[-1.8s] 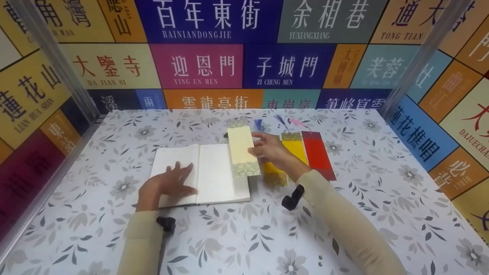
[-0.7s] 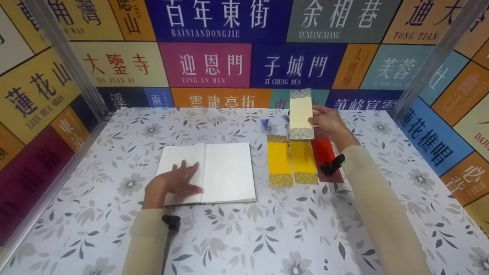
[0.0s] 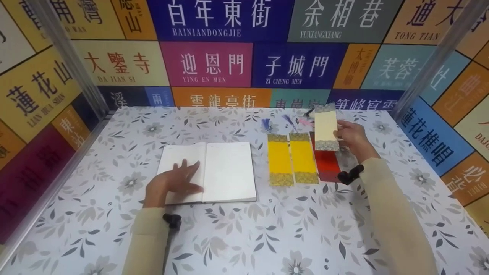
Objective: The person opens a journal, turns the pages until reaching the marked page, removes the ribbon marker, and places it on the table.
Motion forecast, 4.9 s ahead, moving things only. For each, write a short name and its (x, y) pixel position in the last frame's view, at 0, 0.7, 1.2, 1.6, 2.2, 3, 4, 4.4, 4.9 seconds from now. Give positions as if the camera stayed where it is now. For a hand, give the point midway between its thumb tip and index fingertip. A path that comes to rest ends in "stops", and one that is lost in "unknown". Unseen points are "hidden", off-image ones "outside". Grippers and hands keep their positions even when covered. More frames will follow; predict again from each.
cream bookmark with patterned ends: (326, 128) (344, 148) (349, 158) stops
right hand: (338, 123) (359, 143) (364, 153) (362, 155) (350, 143) (300, 149) (239, 178) stops

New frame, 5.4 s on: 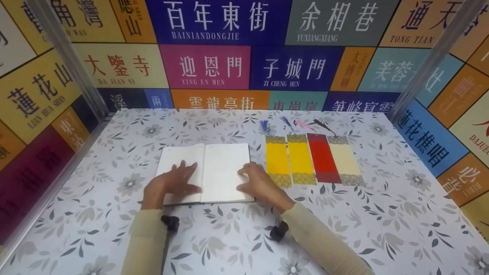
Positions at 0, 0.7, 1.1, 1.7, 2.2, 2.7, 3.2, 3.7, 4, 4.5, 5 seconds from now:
black journal with white pages: (203, 173) (203, 174) (203, 173) (203, 172) (204, 172) (204, 172) (206, 169) (212, 168) (219, 169) (225, 168) (228, 170)
left hand: (204, 171) (185, 166) (168, 166) (159, 178) (158, 175) (159, 164) (170, 151) (188, 139) (199, 138) (227, 148) (249, 176)
right hand: (244, 176) (251, 172) (253, 172) (252, 174) (251, 179) (253, 172) (251, 176) (254, 169) (254, 161) stops

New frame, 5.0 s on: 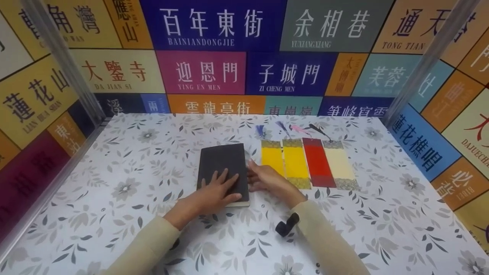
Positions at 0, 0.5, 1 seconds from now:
left hand: (244, 181) (243, 191) (240, 192)
right hand: (249, 162) (249, 173) (249, 173)

